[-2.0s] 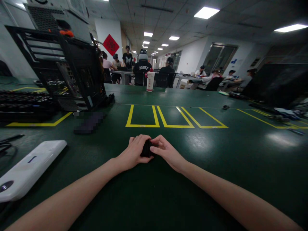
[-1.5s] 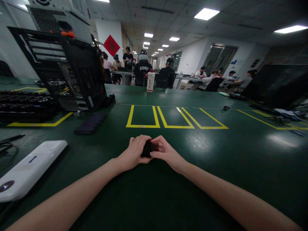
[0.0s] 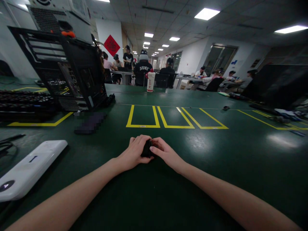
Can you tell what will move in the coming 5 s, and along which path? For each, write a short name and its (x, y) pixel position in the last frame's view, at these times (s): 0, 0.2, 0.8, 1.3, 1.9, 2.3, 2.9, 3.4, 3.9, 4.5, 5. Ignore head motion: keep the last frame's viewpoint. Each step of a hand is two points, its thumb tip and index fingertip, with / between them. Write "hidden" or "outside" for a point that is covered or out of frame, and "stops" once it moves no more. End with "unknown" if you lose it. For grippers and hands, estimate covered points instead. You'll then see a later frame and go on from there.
right hand: (151, 149)/(150, 144) (151, 153)/(153, 144) (151, 154)/(151, 144) (155, 148)/(155, 139) (151, 150)/(151, 144) (150, 153)/(151, 147) (151, 148)/(150, 147) (151, 146)/(150, 144) (150, 154)/(149, 148) (152, 150)/(150, 147) (151, 146)/(151, 144)

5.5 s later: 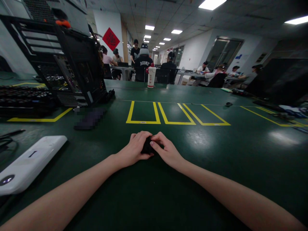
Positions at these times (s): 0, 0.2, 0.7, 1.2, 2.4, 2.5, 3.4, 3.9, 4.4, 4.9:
right hand: (153, 143)/(151, 143) (151, 143)/(150, 139) (153, 143)/(151, 142) (152, 147)/(150, 144) (151, 147)/(150, 143) (151, 150)/(150, 143) (151, 144)/(150, 139) (151, 144)/(151, 140) (151, 143)/(151, 141) (151, 146)/(152, 142)

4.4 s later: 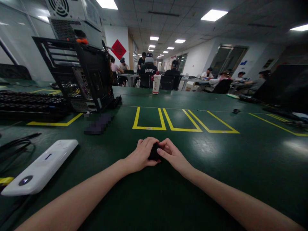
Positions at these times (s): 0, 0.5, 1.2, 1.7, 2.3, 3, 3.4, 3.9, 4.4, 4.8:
right hand: (159, 150)/(159, 148) (159, 153)/(160, 149) (159, 150)/(159, 147) (160, 150)/(160, 148) (159, 150)/(160, 147) (159, 151)/(158, 147) (160, 150)/(159, 146) (159, 149)/(159, 147) (160, 150)/(160, 147) (159, 158)/(160, 148)

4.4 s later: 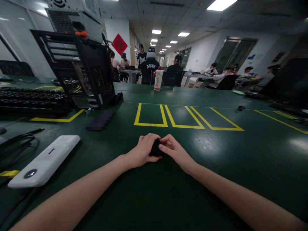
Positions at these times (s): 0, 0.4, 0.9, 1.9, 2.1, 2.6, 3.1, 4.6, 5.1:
right hand: (161, 146)/(161, 143) (160, 154)/(161, 144) (160, 153)/(161, 144) (160, 146)/(159, 142) (160, 152)/(161, 143) (160, 154)/(162, 143) (161, 153)/(161, 143) (161, 145)/(159, 141) (160, 147)/(160, 141)

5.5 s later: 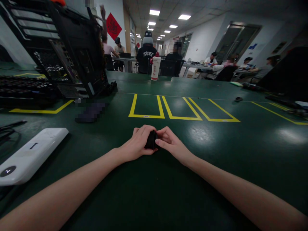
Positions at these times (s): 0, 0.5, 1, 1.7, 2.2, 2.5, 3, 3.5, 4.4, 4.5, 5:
left hand: (155, 149)/(159, 133) (155, 149)/(158, 133) (156, 150)/(158, 132) (156, 150)/(157, 123) (156, 152)/(158, 128) (156, 150)/(156, 131) (155, 149)/(156, 133) (155, 149)/(156, 133) (155, 150)/(156, 133) stops
right hand: (157, 143)/(157, 136) (158, 146)/(159, 137) (154, 141)/(154, 134) (152, 143)/(151, 132) (153, 144)/(155, 135) (155, 140)/(156, 137) (155, 146)/(157, 137) (155, 144)/(154, 137) (155, 138)/(154, 135) (155, 139)/(153, 136) (155, 136)/(153, 132)

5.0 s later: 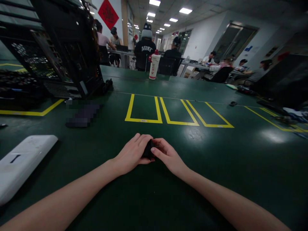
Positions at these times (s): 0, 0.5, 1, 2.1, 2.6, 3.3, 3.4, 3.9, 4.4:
right hand: (153, 149)/(151, 143) (153, 150)/(153, 144) (154, 155)/(153, 147) (155, 152)/(154, 146) (153, 155)/(153, 147) (153, 153)/(154, 146) stops

